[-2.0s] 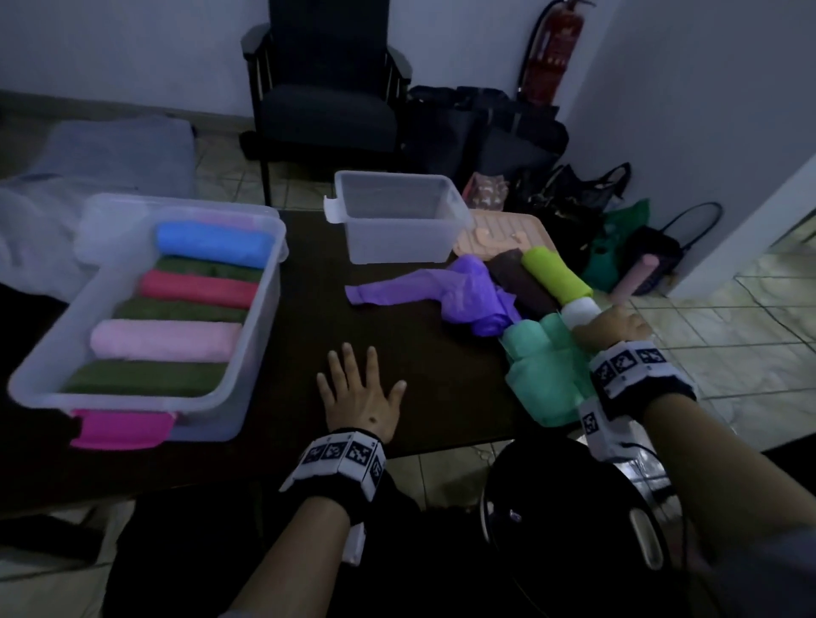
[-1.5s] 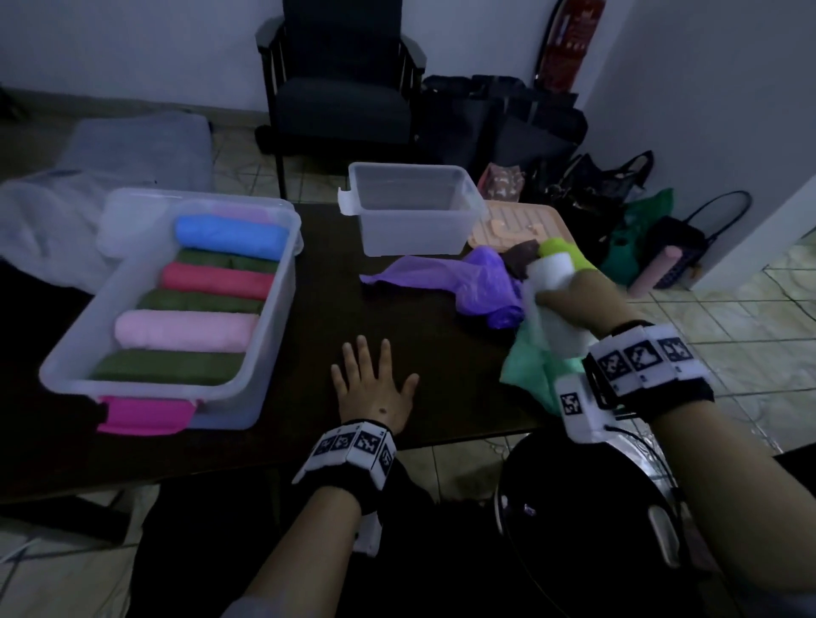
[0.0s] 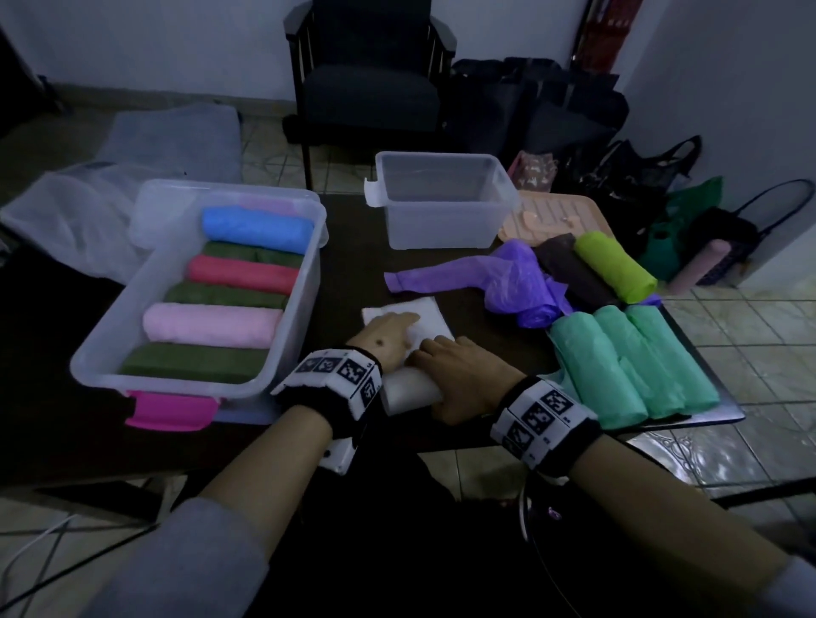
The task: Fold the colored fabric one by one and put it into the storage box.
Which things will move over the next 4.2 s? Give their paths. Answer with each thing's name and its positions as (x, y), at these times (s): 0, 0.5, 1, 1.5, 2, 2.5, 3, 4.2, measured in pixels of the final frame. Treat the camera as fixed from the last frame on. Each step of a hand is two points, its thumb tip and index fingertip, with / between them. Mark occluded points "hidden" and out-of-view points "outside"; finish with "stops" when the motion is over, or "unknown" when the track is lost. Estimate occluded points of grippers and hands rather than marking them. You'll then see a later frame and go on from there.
white fabric roll: (411, 363) (416, 366) (405, 373) (408, 363) (407, 339) (410, 368) (405, 357) (408, 367)
left hand: (406, 342)/(414, 312) (411, 354)/(417, 322) (411, 349)/(408, 303) (396, 367)/(402, 365) (402, 364)/(401, 350) (405, 373)/(400, 360) (397, 383)/(400, 345) (390, 369)/(403, 350)
right hand: (424, 407)/(406, 362) (424, 423)/(398, 385) (411, 431)/(400, 393) (409, 406)/(403, 364) (404, 392)/(400, 344) (414, 391)/(414, 356) (409, 369)/(405, 341) (414, 396)/(410, 353)

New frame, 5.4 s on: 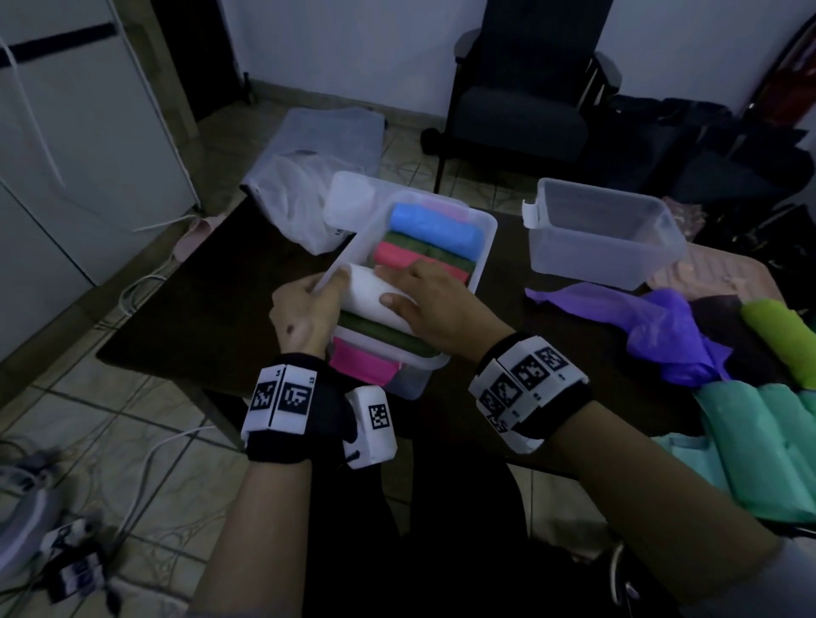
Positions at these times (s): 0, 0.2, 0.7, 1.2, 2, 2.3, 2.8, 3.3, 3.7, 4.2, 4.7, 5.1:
lime green fabric roll: (783, 339) (783, 339) (783, 339) (783, 339) (778, 319) (646, 298) (544, 349) (531, 356) (545, 389) (556, 367) (543, 380) (540, 381)
left hand: (341, 262)/(329, 268) (345, 264)/(330, 269) (346, 263)/(321, 264) (625, 349)/(600, 322) (593, 398)/(561, 354) (580, 405)/(534, 347) (550, 416)/(495, 347) (497, 344)/(486, 325) (550, 367)/(515, 351) (560, 316)/(555, 296) (538, 370)/(555, 351) (535, 374)/(557, 348)
right hand: (379, 297)/(377, 268) (378, 300)/(373, 266) (383, 290)/(384, 252) (700, 319)/(708, 302) (770, 340)/(801, 339) (652, 333)/(686, 310) (565, 385)/(569, 331) (547, 390)/(546, 344) (554, 443)/(541, 391) (561, 431)/(536, 386) (558, 438)/(543, 393) (561, 435)/(548, 390)

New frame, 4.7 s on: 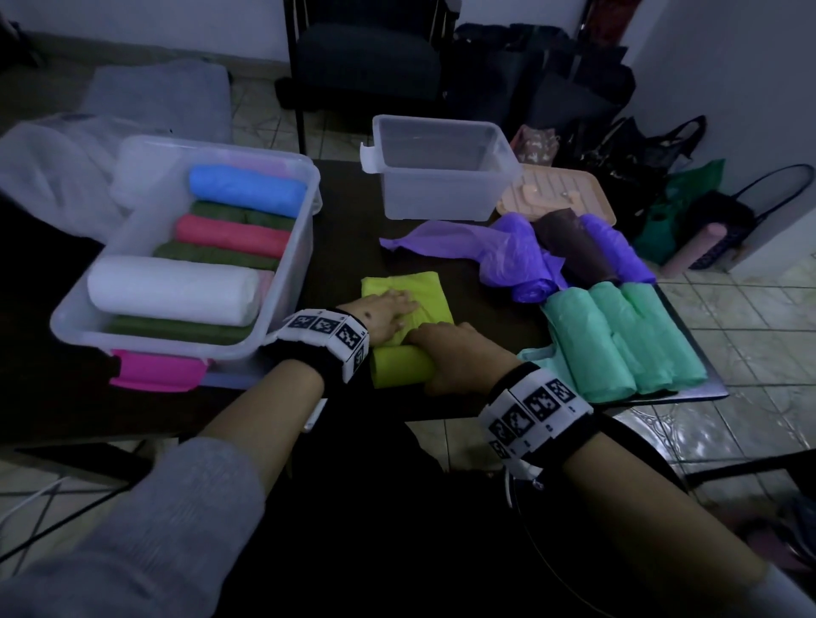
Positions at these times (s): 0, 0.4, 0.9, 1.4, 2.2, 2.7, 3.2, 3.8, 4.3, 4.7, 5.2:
lime green fabric roll: (411, 329) (407, 331) (406, 318) (406, 327) (403, 327) (405, 341) (410, 343) (414, 297) (206, 203) (188, 237) (179, 247)
left hand: (397, 322)/(414, 297) (395, 326)/(415, 295) (401, 335)/(404, 320) (386, 363)/(402, 330) (381, 348)/(394, 315) (387, 362)/(400, 323) (386, 365)/(399, 323) (390, 289)/(399, 249) (68, 249)/(76, 256) (65, 255)/(106, 276) (81, 264)/(96, 268)
right hand: (419, 385)/(402, 344) (420, 382)/(405, 340) (421, 353)/(411, 326) (415, 383)/(412, 347) (404, 351)/(403, 314) (408, 360)/(400, 325) (410, 375)/(418, 332) (398, 314)/(411, 288) (183, 218)/(213, 195) (137, 251)/(183, 217) (141, 295)/(176, 215)

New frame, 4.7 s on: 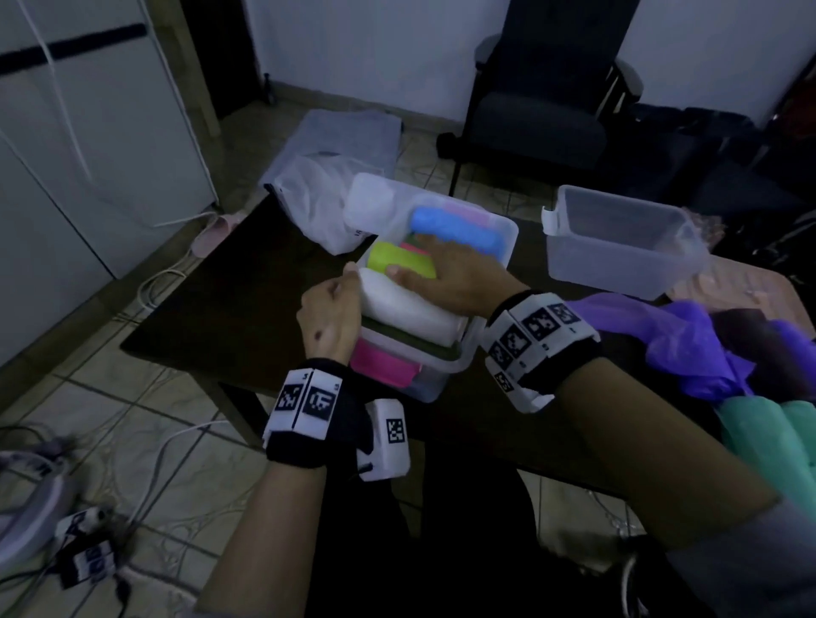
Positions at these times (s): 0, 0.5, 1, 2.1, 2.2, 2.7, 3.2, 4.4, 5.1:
mint green fabric roll: (768, 452) (768, 452) (768, 452) (715, 453) (709, 453) (614, 416) (587, 401) (567, 396) (589, 387)
left hand: (347, 262)/(353, 281) (352, 269)/(349, 273) (370, 268)/(352, 248) (588, 430)/(562, 382) (588, 430)/(561, 382) (586, 430)/(553, 401) (592, 369)/(599, 349) (570, 350)/(528, 339) (578, 288)/(587, 278)
right hand: (391, 268)/(412, 247) (379, 301)/(409, 245) (432, 252)/(446, 225) (692, 419)/(748, 434) (683, 422)/(734, 436) (597, 379)/(650, 370) (620, 401)/(595, 353) (583, 436)/(585, 369) (579, 455)/(561, 405)

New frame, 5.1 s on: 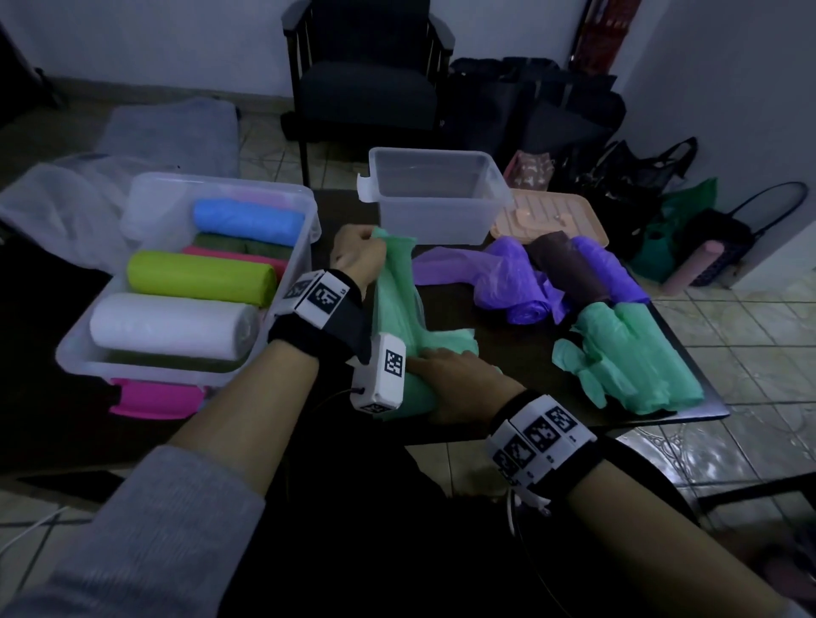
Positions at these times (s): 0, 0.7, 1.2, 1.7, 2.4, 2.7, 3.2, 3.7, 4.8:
mint green fabric roll: (414, 347) (423, 357) (412, 367) (412, 363) (403, 382) (397, 385) (397, 385) (391, 370) (397, 363)
left hand: (384, 252)/(389, 240) (388, 240)/(397, 241) (419, 269)/(385, 275) (392, 260)/(375, 260) (400, 332)/(388, 297) (397, 333)/(390, 298) (398, 334)/(394, 296) (398, 318)/(397, 327) (382, 375)/(384, 349)
right hand: (421, 415)/(400, 371) (414, 435)/(393, 385) (412, 435)/(396, 387) (419, 438)/(397, 386) (418, 440)/(391, 393) (414, 447)/(385, 397) (407, 429)/(390, 371) (397, 372)/(400, 355) (403, 371)/(407, 339)

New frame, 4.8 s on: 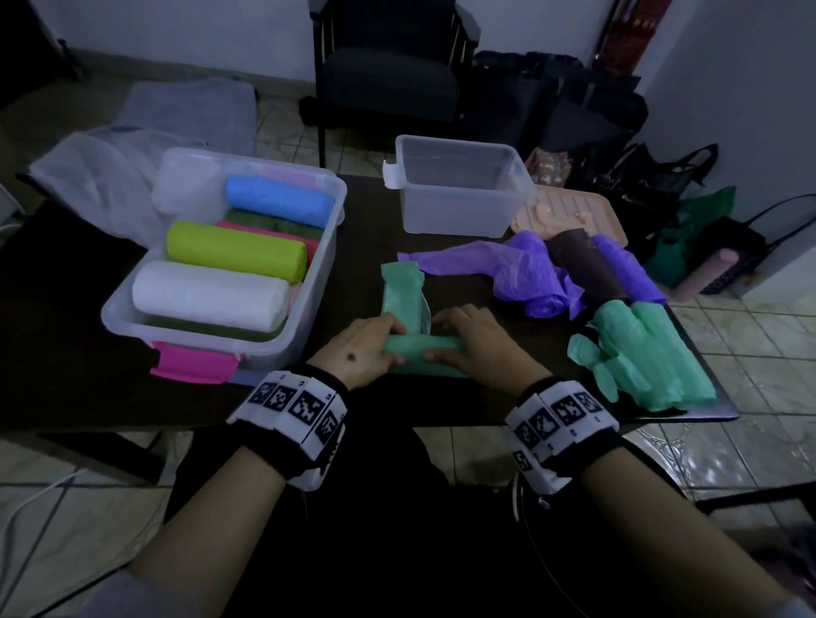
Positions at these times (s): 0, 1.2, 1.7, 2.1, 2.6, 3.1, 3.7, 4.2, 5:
mint green fabric roll: (418, 347) (406, 340) (422, 347) (407, 336) (410, 342) (324, 137) (232, 200) (226, 211) (229, 216)
left hand: (404, 358)/(406, 333) (392, 352)/(396, 319) (386, 331)/(392, 317) (385, 330)/(391, 312) (396, 317)/(394, 309) (203, 121)/(210, 133) (201, 169)/(196, 215) (205, 199)/(170, 211) (212, 204)/(179, 211)
right hand: (425, 354)/(428, 324) (417, 360)/(406, 326) (402, 338)/(419, 289) (399, 357)/(398, 317) (403, 360)/(393, 306) (306, 158)/(334, 105) (226, 214)/(234, 185) (223, 238)/(243, 196) (219, 242)/(251, 205)

